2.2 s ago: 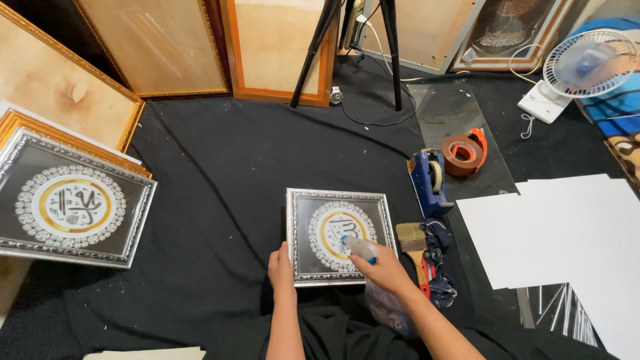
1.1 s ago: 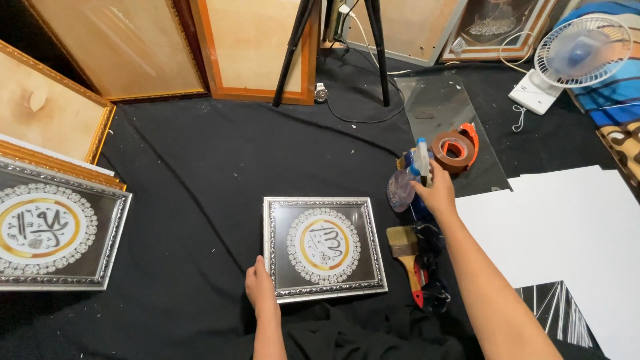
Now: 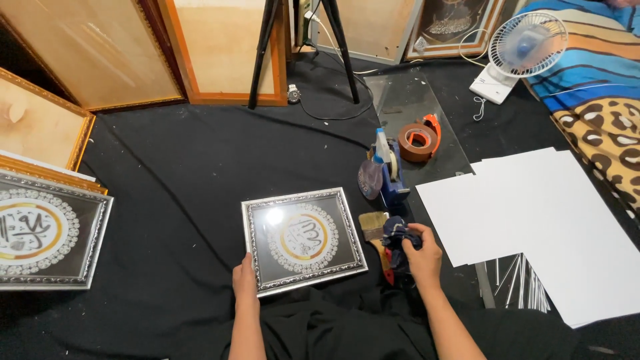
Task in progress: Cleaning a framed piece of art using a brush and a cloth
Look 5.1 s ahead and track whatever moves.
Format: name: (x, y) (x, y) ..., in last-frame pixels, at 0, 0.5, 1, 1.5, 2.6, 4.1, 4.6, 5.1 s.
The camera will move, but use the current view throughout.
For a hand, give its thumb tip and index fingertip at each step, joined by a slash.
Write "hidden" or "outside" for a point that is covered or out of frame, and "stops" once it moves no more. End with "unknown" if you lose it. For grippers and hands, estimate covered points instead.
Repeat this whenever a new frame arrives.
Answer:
dark blue wiping cloth: (399, 243) (381, 260) (359, 266) (358, 272) (362, 258) (365, 248) (292, 244) (350, 257)
left hand: (246, 255)/(243, 274) (252, 256)/(252, 261) (345, 265)/(343, 255) (337, 264)/(338, 270) (255, 260)/(248, 264) (269, 249)/(274, 244) (253, 248)/(261, 243) (255, 254)/(261, 250)
right hand: (407, 241)/(410, 227) (388, 251)/(398, 244) (370, 265)/(373, 261) (371, 275)/(375, 279) (361, 263)/(362, 245) (367, 250)/(370, 239) (293, 249)/(295, 238) (356, 255)/(354, 244)

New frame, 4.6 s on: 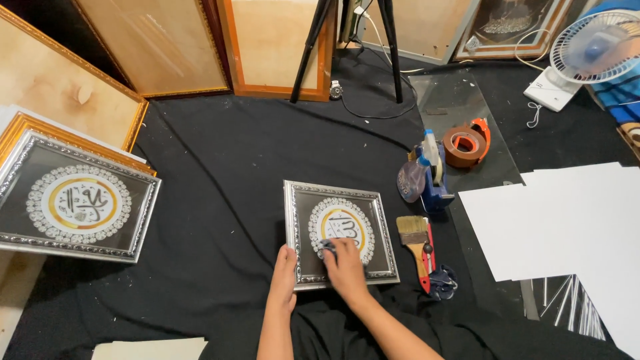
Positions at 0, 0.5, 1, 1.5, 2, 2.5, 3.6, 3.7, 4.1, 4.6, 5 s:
silver-framed calligraphy picture: (340, 234) (342, 241) (342, 252) (345, 246) (345, 246) (343, 251) stops
dark blue wiping cloth: (328, 247) (384, 265) (352, 271) (309, 279) (365, 272) (387, 262) (305, 246) (338, 235) (309, 237) (358, 219) (325, 216)
left hand: (289, 247)/(295, 242) (291, 254)/(295, 250) (291, 267)/(292, 281) (294, 254)/(307, 265) (296, 253)/(292, 255) (294, 257)/(289, 259) (292, 253)/(300, 270) (294, 254)/(294, 274) stops
right hand: (327, 251)/(330, 240) (389, 263)/(388, 252) (359, 284)/(347, 269) (313, 289)/(306, 276) (371, 276)/(365, 265) (392, 270)/(388, 256) (314, 254)/(304, 240) (342, 245)/(333, 231) (312, 242)/(306, 229) (356, 223)/(358, 211) (332, 221)/(323, 207)

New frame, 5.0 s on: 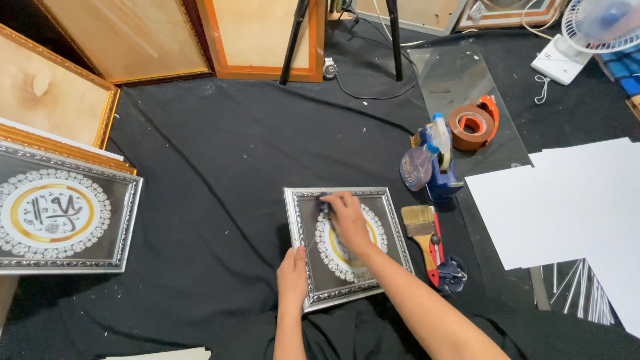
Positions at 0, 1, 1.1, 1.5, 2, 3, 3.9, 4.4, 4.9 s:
dark blue wiping cloth: (327, 206) (383, 199) (383, 201) (402, 270) (380, 199) (374, 200) (360, 208) (355, 233) (345, 269)
right hand: (335, 210)/(325, 196) (386, 202)/(383, 191) (384, 206)/(381, 193) (405, 275)/(402, 266) (384, 200)/(379, 191) (376, 202)/(373, 191) (363, 213)/(357, 202) (364, 237)/(353, 227) (357, 280)/(343, 270)

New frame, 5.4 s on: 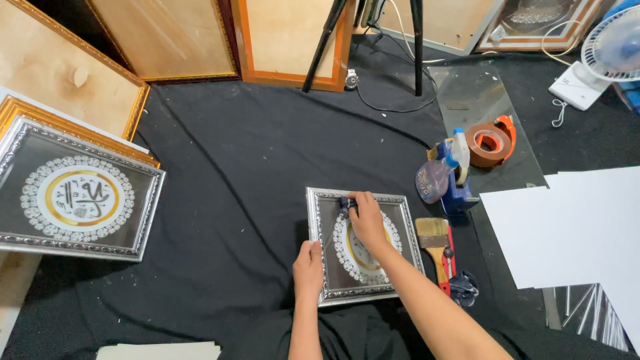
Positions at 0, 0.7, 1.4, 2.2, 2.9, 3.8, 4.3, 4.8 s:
dark blue wiping cloth: (347, 205) (332, 236) (342, 285) (331, 235) (331, 215) (381, 209) (338, 226) (380, 231)
left hand: (315, 243)/(316, 261) (317, 242)/(318, 255) (311, 243)/(305, 245) (313, 243)/(318, 251) stops
right hand: (354, 207)/(348, 198) (341, 240)/(331, 229) (352, 297)/(341, 287) (331, 239)/(325, 228) (335, 218)/(327, 206) (378, 211)/(382, 206) (351, 242)/(339, 222) (380, 239)/(384, 224)

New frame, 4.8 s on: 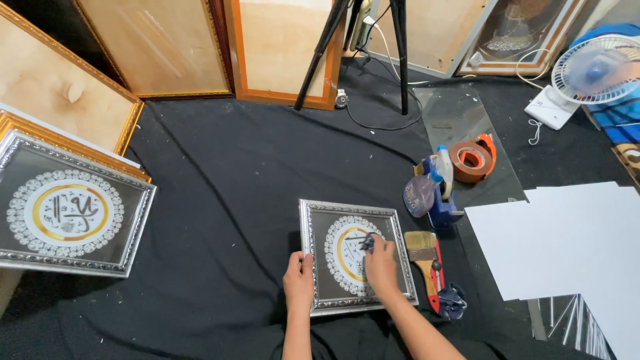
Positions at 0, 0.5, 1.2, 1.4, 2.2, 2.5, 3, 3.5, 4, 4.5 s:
silver-framed calligraphy picture: (356, 256) (356, 258) (356, 262) (354, 264) (363, 270) stops
dark blue wiping cloth: (369, 243) (337, 258) (326, 272) (333, 276) (330, 295) (401, 285) (330, 312) (403, 297) (325, 313) (404, 288)
left hand: (307, 255)/(309, 264) (307, 256)/(308, 266) (306, 260)/(307, 269) (305, 263)/(305, 271) (317, 294)/(323, 280) (313, 296)/(324, 289) (308, 289)/(315, 305) (309, 289)/(314, 305) (303, 290)/(310, 283) (309, 288)/(312, 307)
right hand: (369, 252)/(372, 236) (351, 277)/(335, 254) (327, 290)/(319, 267) (348, 295)/(330, 273) (341, 311)/(328, 291) (417, 302)/(398, 281) (332, 319)/(326, 300) (416, 304)/(404, 286) (329, 323)/(320, 307) (408, 297)/(405, 280)

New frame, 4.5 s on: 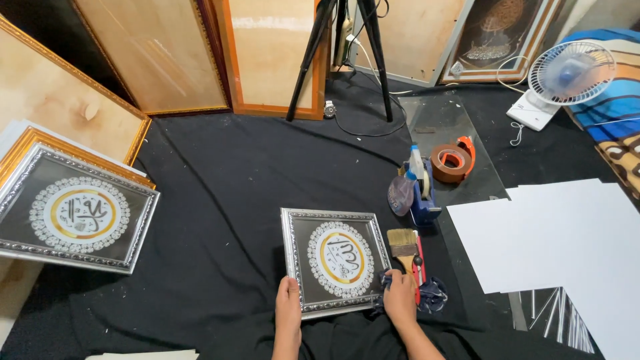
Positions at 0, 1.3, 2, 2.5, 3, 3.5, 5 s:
dark blue wiping cloth: (386, 282) (307, 273) (315, 247) (376, 237) (307, 217) (378, 222) (308, 296)
left hand: (290, 277)/(293, 294) (287, 272)/(300, 275) (293, 271)/(302, 278) (295, 270)/(297, 286) stops
right hand: (390, 290)/(387, 274) (305, 277)/(305, 266) (312, 251)/(314, 238) (377, 241)/(378, 227) (318, 232)/(307, 214) (377, 226)/(379, 217) (310, 304)/(305, 289)

